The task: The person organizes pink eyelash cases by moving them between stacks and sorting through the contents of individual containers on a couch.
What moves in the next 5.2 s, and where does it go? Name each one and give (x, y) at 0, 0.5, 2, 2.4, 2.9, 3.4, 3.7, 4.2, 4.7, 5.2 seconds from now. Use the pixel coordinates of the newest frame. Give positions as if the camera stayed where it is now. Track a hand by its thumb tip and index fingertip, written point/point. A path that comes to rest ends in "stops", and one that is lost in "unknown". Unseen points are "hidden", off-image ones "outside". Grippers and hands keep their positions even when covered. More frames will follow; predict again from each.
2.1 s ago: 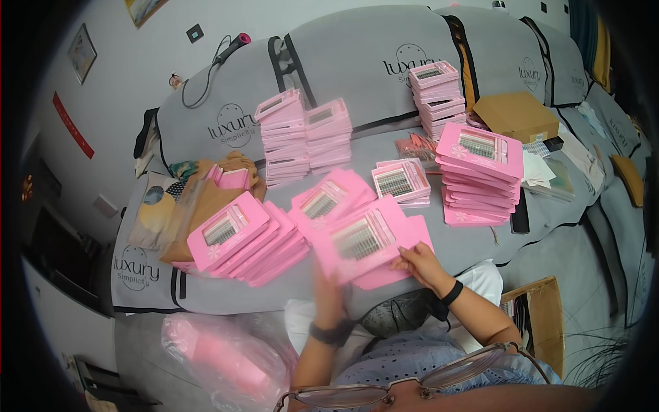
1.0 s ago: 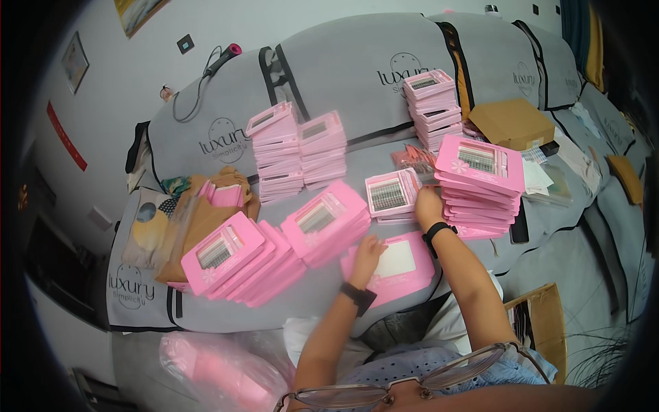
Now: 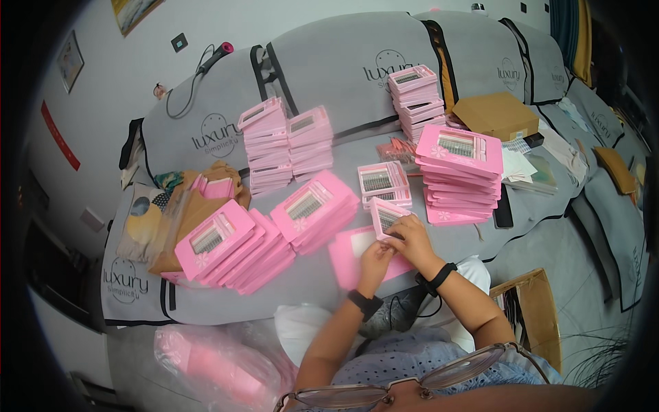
pink windowed sleeve: (362, 253) (362, 253) (362, 253) (362, 253) (362, 253) (381, 243) (377, 258) (364, 261) (360, 255) (357, 260)
pink eyelash tray: (392, 216) (393, 217) (402, 235) (419, 217) (458, 214) (420, 243) (416, 228) (388, 227) stops
pink eyelash tray: (380, 227) (381, 222) (389, 252) (395, 255) (390, 182) (387, 178) stops
left hand: (393, 249)/(394, 244) (380, 242)/(381, 239) (381, 224)/(382, 210) (374, 235)/(377, 228) (376, 185)/(373, 183) (384, 288)/(375, 253) (375, 297)/(365, 267) (374, 294)/(363, 268) (371, 294)/(364, 269) (363, 296)/(368, 279)
right hand: (390, 238)/(391, 233) (389, 240)/(393, 240) (401, 259)/(403, 256) (434, 237)/(433, 235) (467, 241)/(469, 241) (408, 271)/(406, 266) (398, 244)/(398, 239) (381, 280)/(381, 273) (391, 283)/(384, 266) (373, 287)/(369, 265)

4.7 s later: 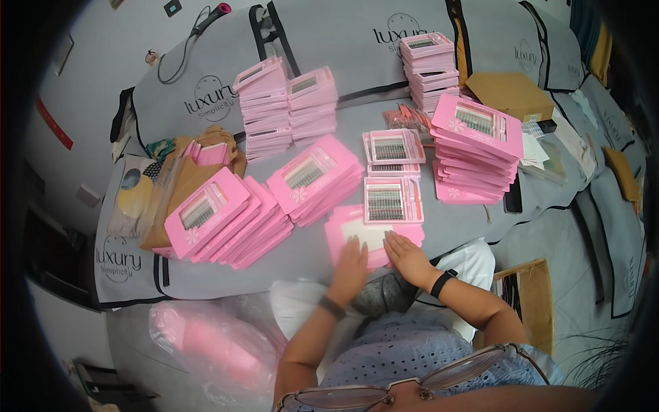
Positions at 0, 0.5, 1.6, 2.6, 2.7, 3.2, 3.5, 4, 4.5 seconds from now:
pink eyelash tray: (392, 200) (392, 200) (393, 202) (432, 226) stops
left hand: (371, 269)/(365, 243) (363, 272)/(368, 254) (365, 271)/(355, 243) (357, 270)/(353, 243) stops
right hand: (393, 259)/(387, 241) (374, 264)/(372, 240) (414, 200)/(420, 206) (450, 225)/(444, 214) stops

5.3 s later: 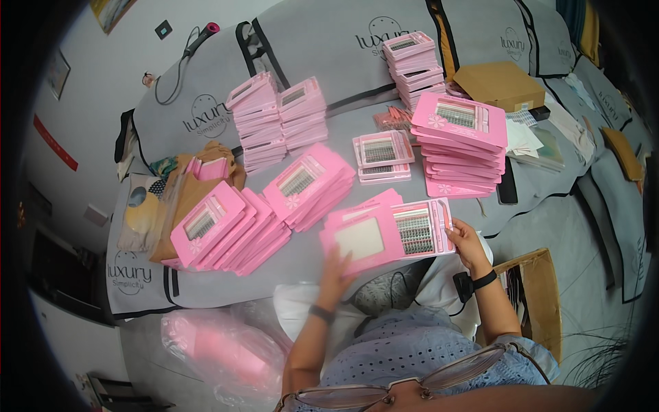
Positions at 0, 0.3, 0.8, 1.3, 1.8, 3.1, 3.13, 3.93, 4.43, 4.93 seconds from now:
pink windowed sleeve: (362, 240) (363, 242) (368, 234) (352, 237) (303, 173) (304, 179) stops
pink eyelash tray: (422, 229) (421, 227) (379, 233) (354, 236) (302, 173) hidden hidden hidden hidden hidden
left hand: (357, 275)/(352, 253) (355, 276)/(352, 253) (352, 269)/(341, 246) (341, 268)/(328, 246) (339, 255)/(333, 237) (366, 266)/(358, 243) (366, 265)/(358, 241) (362, 266)/(362, 248) (367, 270)/(363, 250) (374, 267)/(364, 250)
right hand: (446, 231)/(442, 220) (440, 228)/(434, 214) (409, 228)/(406, 216) (389, 235)/(385, 222) (334, 168)/(333, 164) (391, 257)/(382, 241) (392, 257)/(382, 241) (383, 261)/(378, 241) (358, 243)/(357, 222) (378, 252)/(377, 226)

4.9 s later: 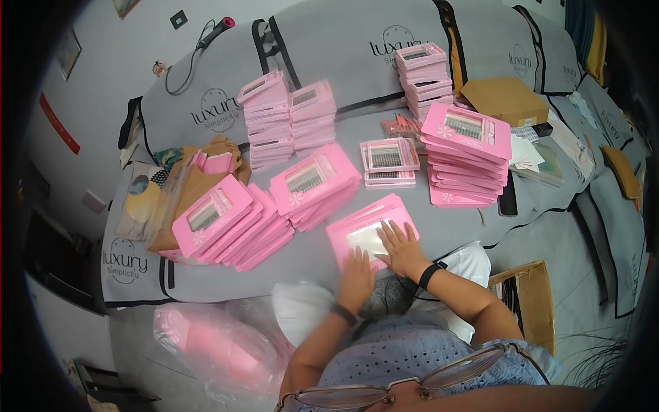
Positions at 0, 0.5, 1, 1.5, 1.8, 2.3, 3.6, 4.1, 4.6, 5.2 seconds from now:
pink eyelash tray: (389, 156) (386, 154) (387, 155) (399, 185) (440, 214) (424, 225) (423, 224) (416, 219) (408, 217) (412, 221)
pink windowed sleeve: (372, 239) (371, 238) (364, 243) (366, 240) (366, 238) (363, 237) (363, 238) (358, 237) (351, 238) (351, 240)
left hand: (374, 269)/(366, 252) (371, 270)/(367, 251) (359, 278)/(355, 257) (356, 273)/(350, 251) (353, 272)/(348, 249) (350, 271)/(346, 249) (353, 274)/(349, 250) (353, 273)/(345, 248) (349, 267)/(338, 241) (346, 269)/(339, 242)
right hand: (378, 255)/(379, 229) (406, 181)/(413, 161) (405, 167)/(407, 170) (427, 200)/(432, 186) (467, 233)/(470, 213) (449, 239)/(446, 222) (451, 235)/(448, 217) (444, 234)/(441, 215) (445, 233)/(443, 210) (446, 229)/(442, 209)

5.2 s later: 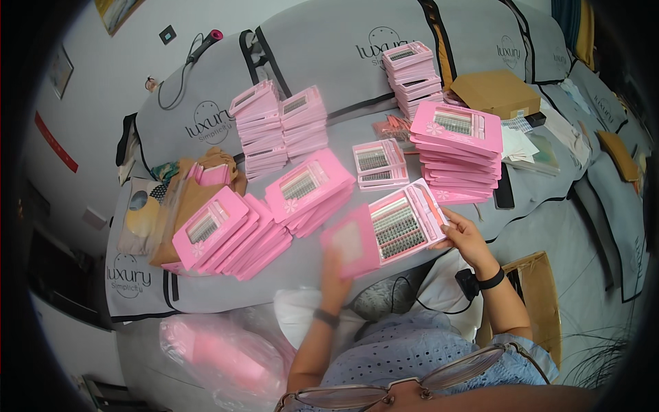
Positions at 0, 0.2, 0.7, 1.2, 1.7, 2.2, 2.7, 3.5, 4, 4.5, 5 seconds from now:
pink eyelash tray: (406, 222) (408, 224) (383, 235) (383, 239) (383, 245) (376, 239) (366, 242) (355, 229) (344, 224) (306, 186) hidden
pink windowed sleeve: (349, 244) (352, 243) (365, 240) (367, 241) (369, 244) (363, 241) (363, 242) (356, 230) (347, 225) (309, 186) (309, 187)
pink windowed sleeve: hidden hidden hidden hidden hidden hidden hidden (366, 268) (366, 268) (366, 268) (366, 240)
left hand: (346, 273)/(338, 247) (348, 274)/(342, 246) (352, 273)/(351, 245) (356, 275)/(354, 247) (355, 280)/(355, 252) (350, 275)/(349, 248) unknown
right hand: (443, 228)/(437, 208) (442, 230)/(436, 210) (424, 244)/(421, 224) (412, 222)/(415, 215) (402, 215)/(400, 212) (409, 220)/(404, 219) (409, 216)/(395, 211) (389, 244)/(381, 228) (381, 234)/(376, 224) (348, 184)/(350, 180) (389, 270)/(380, 248)

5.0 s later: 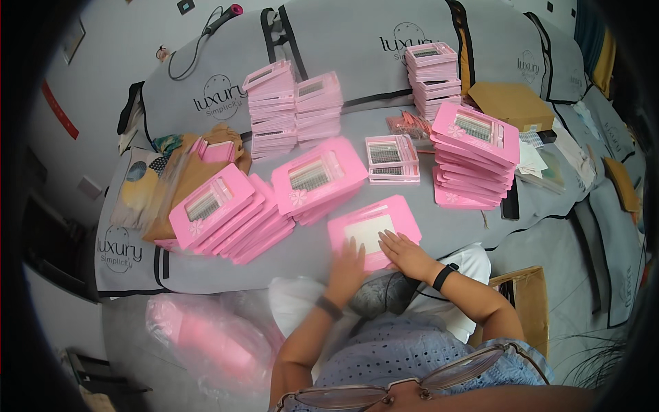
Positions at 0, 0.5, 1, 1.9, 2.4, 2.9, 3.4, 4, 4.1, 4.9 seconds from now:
pink eyelash tray: (390, 151) (390, 151) (390, 151) (390, 151) (390, 151) (389, 152) (390, 148) (403, 208) (399, 214) (382, 268)
left hand: (369, 273)/(361, 246) (368, 274)/(361, 252) (359, 261)/(360, 245) (372, 268)/(367, 249) (373, 268)/(369, 250) (371, 268)/(368, 250) (374, 269)/(370, 251) (362, 247)/(358, 233) (359, 245)/(359, 233) (349, 266)/(357, 259)
right hand: (390, 267)/(383, 244) (392, 266)/(385, 249) (380, 255)/(378, 240) (378, 251)/(382, 221) (387, 260)/(384, 231) (409, 164)/(415, 155) (410, 157)/(414, 157) (436, 213)/(429, 221) (434, 219)/(427, 227) (402, 230)/(401, 246)

